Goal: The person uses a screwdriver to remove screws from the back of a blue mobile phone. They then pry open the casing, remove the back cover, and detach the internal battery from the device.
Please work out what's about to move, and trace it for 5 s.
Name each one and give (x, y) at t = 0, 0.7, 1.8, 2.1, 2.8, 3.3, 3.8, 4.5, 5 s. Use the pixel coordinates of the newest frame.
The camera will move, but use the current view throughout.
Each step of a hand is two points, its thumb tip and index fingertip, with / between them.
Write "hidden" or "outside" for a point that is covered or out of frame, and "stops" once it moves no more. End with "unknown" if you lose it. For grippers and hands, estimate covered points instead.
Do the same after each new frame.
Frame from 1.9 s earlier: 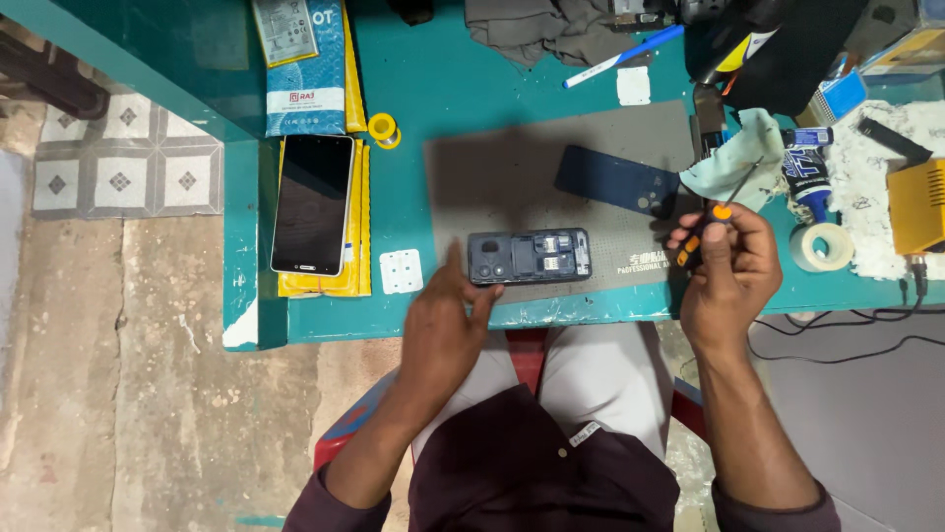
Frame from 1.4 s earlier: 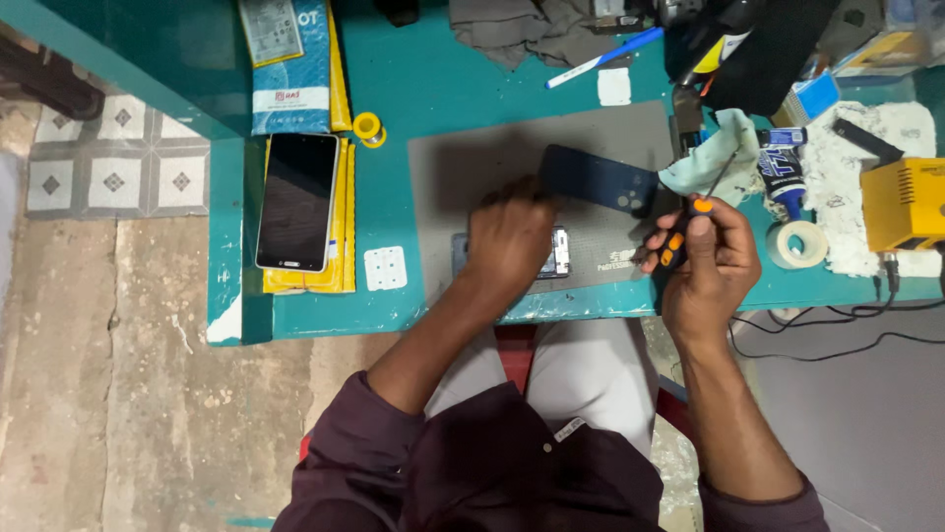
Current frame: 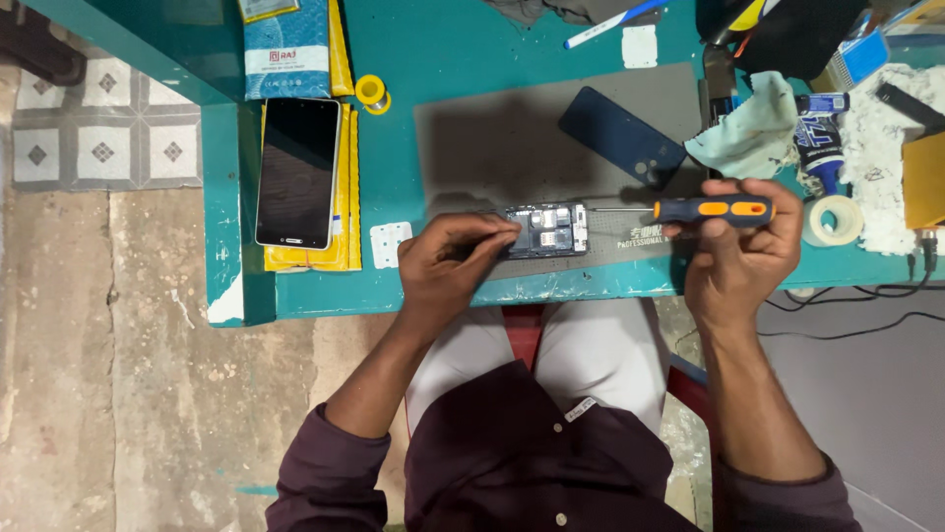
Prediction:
black and orange screwdriver: (694, 210) (628, 223) (654, 214) (666, 188) (653, 187) (649, 191) (626, 185) (612, 170) (620, 162)
left hand: (506, 238)/(495, 221) (507, 234)/(502, 206) (576, 219)/(576, 193) (568, 206)/(587, 184) (549, 212)/(584, 166) (546, 217)/(583, 169) (549, 213)/(577, 171) (566, 203)/(579, 183) (556, 198)/(574, 181)
right hand: (713, 221)/(747, 190) (630, 248)/(687, 190) (620, 232)/(727, 194) (632, 205)/(730, 161) (629, 198)/(718, 155) (627, 199)/(709, 160) (618, 207)/(653, 153) (583, 205)/(632, 137) (585, 195)/(647, 127)

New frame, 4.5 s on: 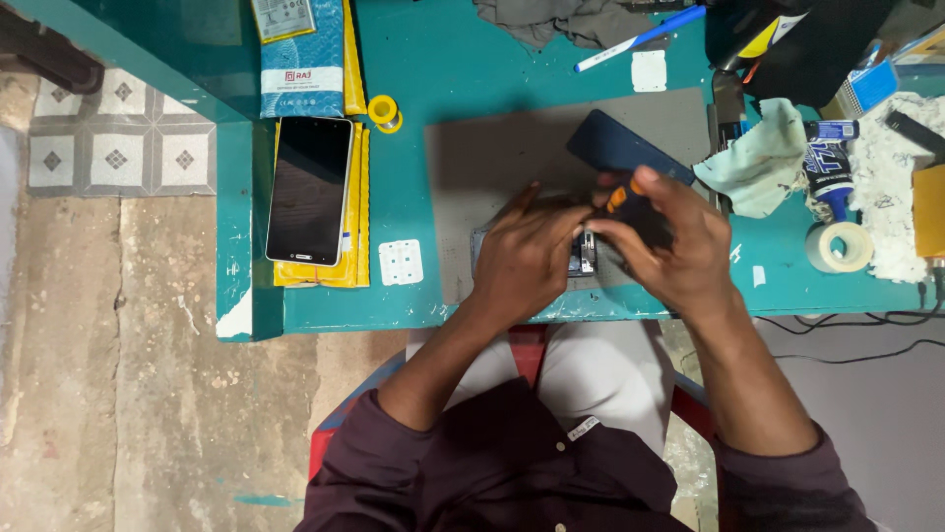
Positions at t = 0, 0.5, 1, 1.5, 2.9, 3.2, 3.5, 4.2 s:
black and orange screwdriver: (620, 198) (628, 190) (623, 203) (616, 201) (628, 197) (555, 181) (585, 198) (679, 197)
left hand: (573, 226)/(587, 207) (564, 221)/(582, 205) (567, 218)/(579, 209) (499, 147)/(504, 135) (520, 155)/(518, 151) (514, 161)/(524, 142) (523, 154)/(517, 152) (518, 154)/(516, 151)
right hand: (590, 229)/(641, 169) (593, 220)/(656, 159) (609, 232)/(637, 173) (604, 224)/(630, 171) (591, 225)/(648, 160) (599, 203)/(602, 196) (620, 172)/(619, 154) (669, 207)/(713, 168)

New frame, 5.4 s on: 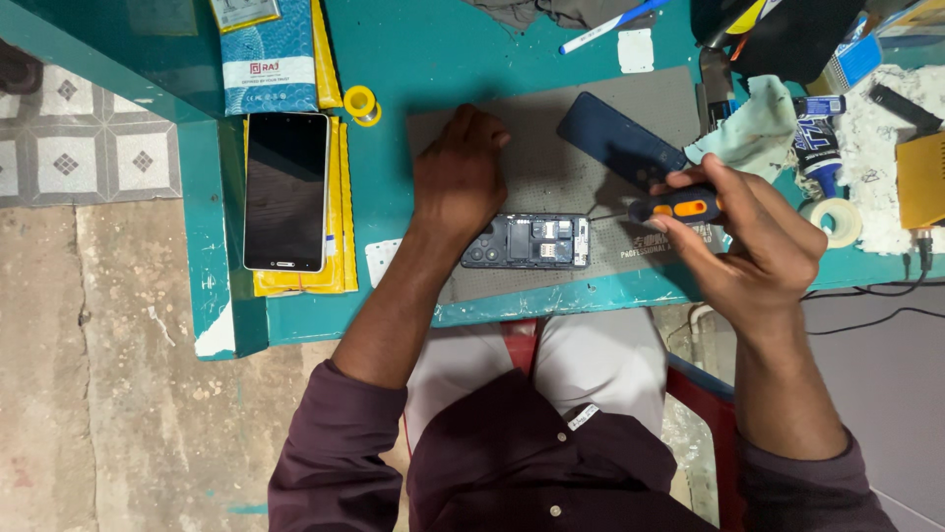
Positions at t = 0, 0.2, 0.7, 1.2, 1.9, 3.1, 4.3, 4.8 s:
black and orange screwdriver: (667, 208) (654, 204) (623, 216) (614, 214) (620, 192) (621, 191) (612, 198) (605, 195)
right hand: (655, 213)/(704, 153) (632, 222)/(676, 152) (621, 230)/(617, 211) (621, 217)/(619, 191) (582, 220)/(641, 160) (602, 208)/(653, 155) (608, 211)/(631, 167) (592, 213)/(633, 165)

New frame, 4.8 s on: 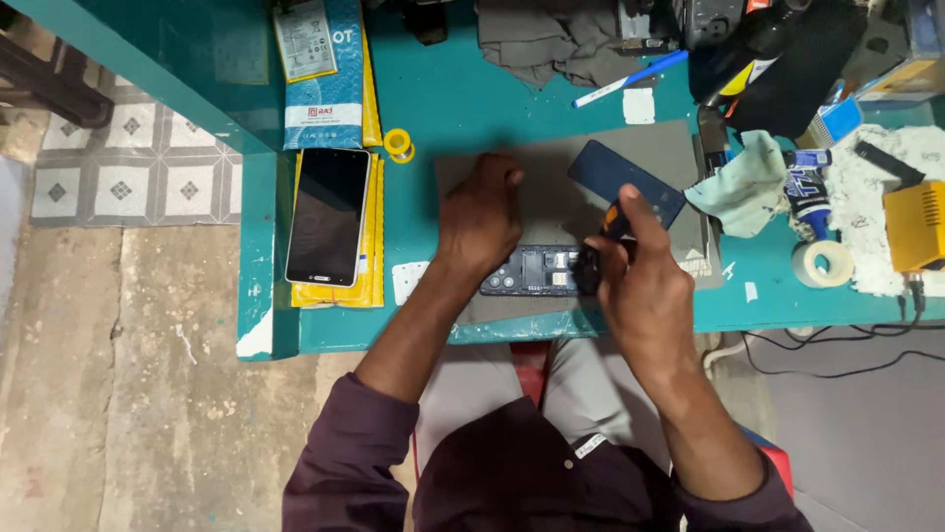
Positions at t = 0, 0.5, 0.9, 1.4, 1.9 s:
black and orange screwdriver: (614, 223) (670, 204) (649, 249) (603, 232) (641, 296)
left hand: (515, 175)/(513, 169) (498, 162)/(497, 162) (458, 238)/(468, 234) (489, 277)/(481, 252) (511, 315)/(500, 291)
right hand: (602, 240)/(640, 197) (639, 220)/(711, 173) (619, 260)/(705, 222) (574, 248)/(652, 204) (684, 296)/(639, 283)

